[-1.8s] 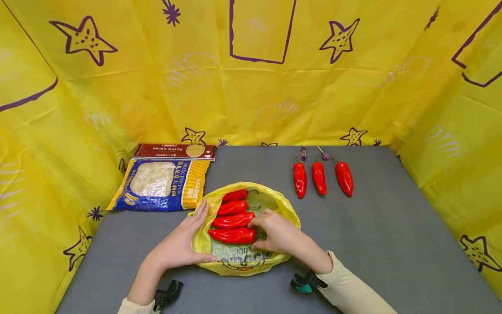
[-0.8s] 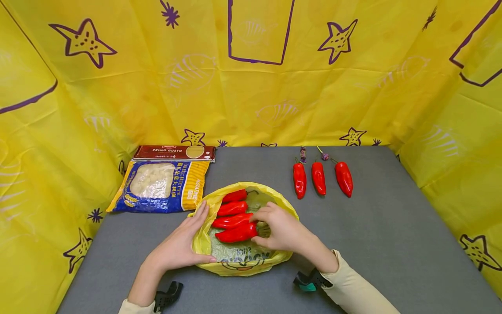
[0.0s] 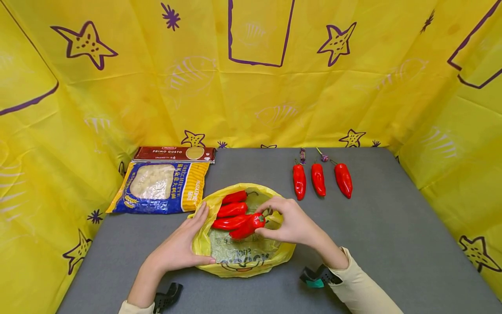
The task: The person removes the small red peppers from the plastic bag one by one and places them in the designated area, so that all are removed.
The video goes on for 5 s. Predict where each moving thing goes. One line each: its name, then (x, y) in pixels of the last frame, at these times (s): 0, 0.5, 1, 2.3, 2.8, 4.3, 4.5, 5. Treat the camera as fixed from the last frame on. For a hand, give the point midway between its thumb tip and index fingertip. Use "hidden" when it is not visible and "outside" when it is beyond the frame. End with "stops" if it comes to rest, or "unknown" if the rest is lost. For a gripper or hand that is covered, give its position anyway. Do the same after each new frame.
small red pepper: (249, 227) (262, 210) (278, 201) (320, 179) (344, 181) (364, 182) stops
right hand: (253, 225) (265, 206) (281, 187) (326, 160) (349, 161) (364, 167) stops

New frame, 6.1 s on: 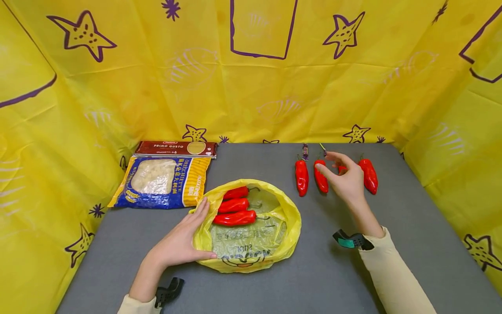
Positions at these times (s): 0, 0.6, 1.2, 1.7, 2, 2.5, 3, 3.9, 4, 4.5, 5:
small red pepper: (235, 218) (235, 218) (235, 218) (235, 218) (235, 220) (236, 220) (236, 221) (236, 218) (237, 217) (247, 216) (256, 204)
right hand: (321, 160) (267, 188) (243, 221) (246, 220) (248, 221) (249, 223) (247, 224) (246, 220) (246, 220) (246, 217) (255, 206)

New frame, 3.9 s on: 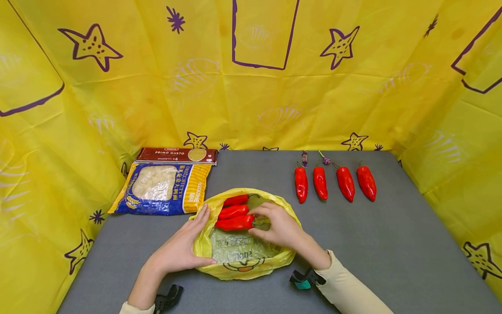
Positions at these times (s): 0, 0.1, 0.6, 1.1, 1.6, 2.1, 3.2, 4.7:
small red pepper: (236, 223) (237, 222) (247, 220) (256, 209) (275, 195) (299, 190) (323, 218) (320, 221)
right hand: (246, 225) (246, 225) (246, 221) (255, 210) (277, 189) (304, 180) (320, 199) (319, 204)

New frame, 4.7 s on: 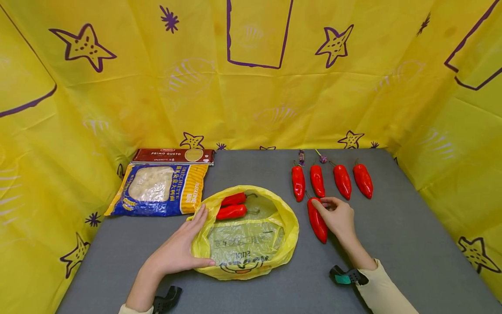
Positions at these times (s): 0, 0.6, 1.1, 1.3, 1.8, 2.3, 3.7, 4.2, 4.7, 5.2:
small red pepper: (231, 212) (231, 212) (231, 212) (231, 212) (231, 212) (231, 212) (233, 215) (236, 215) (242, 208) (262, 202)
right hand: (316, 202) (312, 197) (281, 197) (269, 198) (243, 204) (232, 218) (238, 216) (239, 213) (246, 204) (263, 191)

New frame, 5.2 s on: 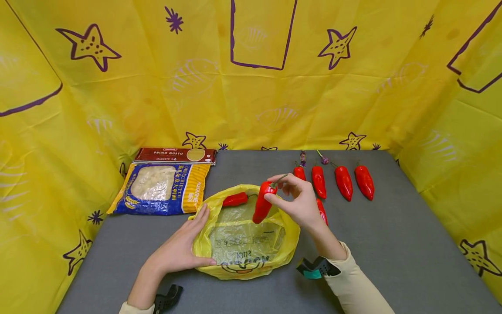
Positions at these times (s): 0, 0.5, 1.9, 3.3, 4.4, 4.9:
small red pepper: (264, 201) (271, 196) (321, 197) (339, 220) stops
right hand: (265, 191) (275, 184) (326, 177) (336, 199) stops

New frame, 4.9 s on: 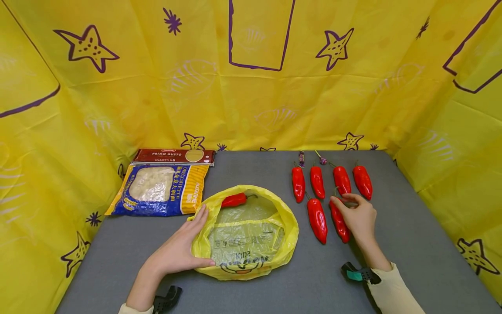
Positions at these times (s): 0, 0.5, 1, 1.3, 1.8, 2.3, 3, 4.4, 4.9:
right hand: (337, 198) (330, 191) (291, 189) (264, 193) (229, 209) (228, 206) (238, 208) (247, 211) (250, 209)

